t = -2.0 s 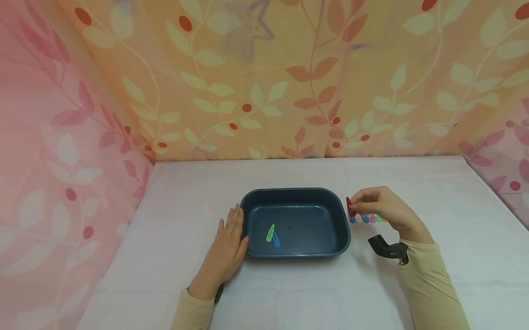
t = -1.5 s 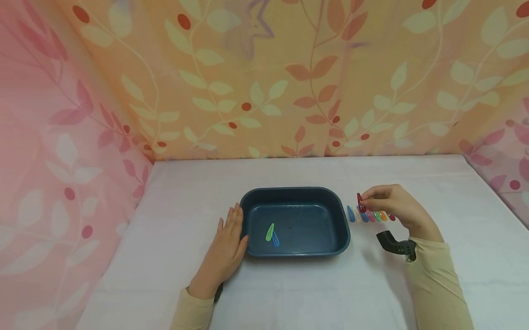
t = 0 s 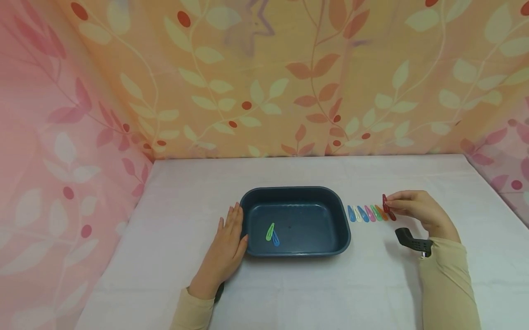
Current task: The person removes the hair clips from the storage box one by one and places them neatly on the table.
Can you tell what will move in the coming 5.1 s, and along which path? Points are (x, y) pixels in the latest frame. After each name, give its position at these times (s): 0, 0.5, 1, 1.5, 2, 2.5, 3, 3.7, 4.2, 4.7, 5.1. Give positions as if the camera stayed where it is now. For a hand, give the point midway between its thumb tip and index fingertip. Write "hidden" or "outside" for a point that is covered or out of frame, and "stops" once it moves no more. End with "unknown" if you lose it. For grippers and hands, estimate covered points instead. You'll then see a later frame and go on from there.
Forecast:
dark red hair clip: (386, 204) (394, 206) (397, 209) (395, 211) stops
right hand: (387, 204) (394, 206) (397, 208) (396, 209) (395, 210) (398, 209) (400, 207) (382, 200) (365, 201) (347, 207) (325, 213)

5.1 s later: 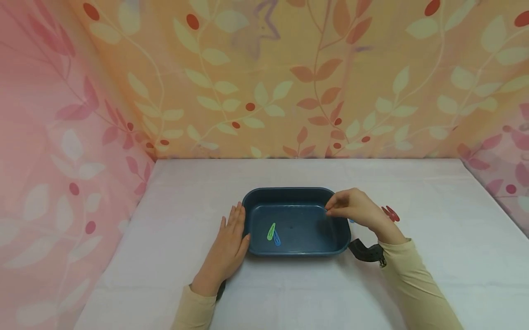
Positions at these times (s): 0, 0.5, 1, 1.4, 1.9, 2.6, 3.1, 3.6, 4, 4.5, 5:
blue hair clip: (277, 238) (277, 238) (277, 238) (277, 238) (277, 239) (283, 235) (288, 232) (291, 226) (296, 224) (301, 224) (315, 219)
right hand: (326, 213) (297, 221) (280, 229) (280, 233) (275, 237) (282, 234) (286, 232) (290, 226) (296, 224) (301, 223) (314, 221)

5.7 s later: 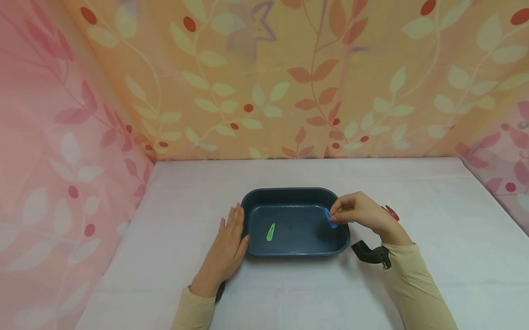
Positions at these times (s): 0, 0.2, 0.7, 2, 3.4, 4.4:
blue hair clip: (331, 218) (334, 216) (339, 214) (368, 207) (395, 209) (398, 213)
right hand: (331, 219) (334, 219) (339, 215) (370, 207) (393, 209) (400, 213)

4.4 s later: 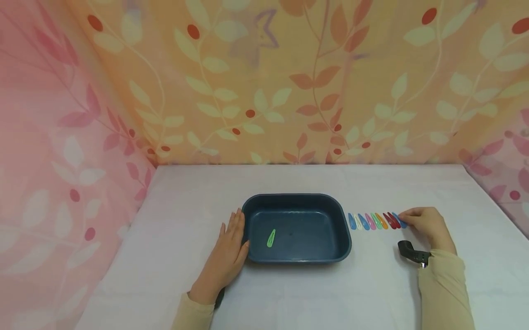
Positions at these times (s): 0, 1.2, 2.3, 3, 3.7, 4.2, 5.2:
right hand: (403, 219) (399, 206) (345, 209) (321, 216) (294, 225) (280, 230) (273, 238)

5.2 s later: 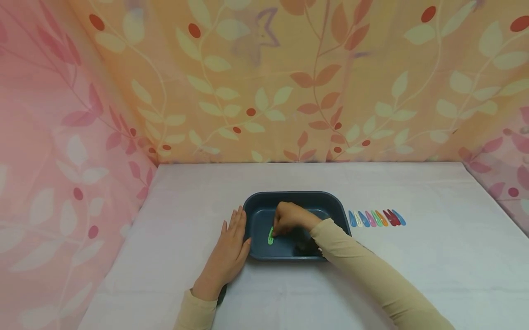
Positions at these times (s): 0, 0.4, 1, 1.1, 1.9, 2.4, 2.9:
light green hair clip: (271, 236) (271, 235) (274, 233) (275, 233) (281, 231) (287, 227) (297, 223)
right hand: (274, 236) (271, 235) (274, 233) (274, 233) (280, 231) (287, 225) (297, 222)

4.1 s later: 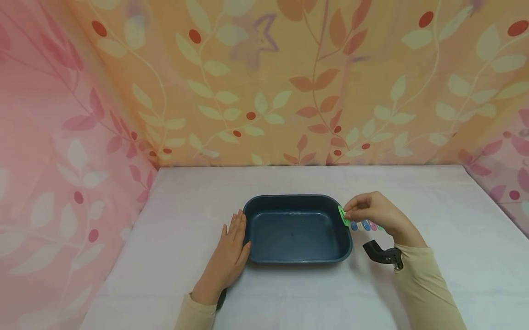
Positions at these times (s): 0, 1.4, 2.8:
light green hair clip: (344, 215) (379, 213) (405, 218)
right hand: (345, 215) (383, 211) (404, 218)

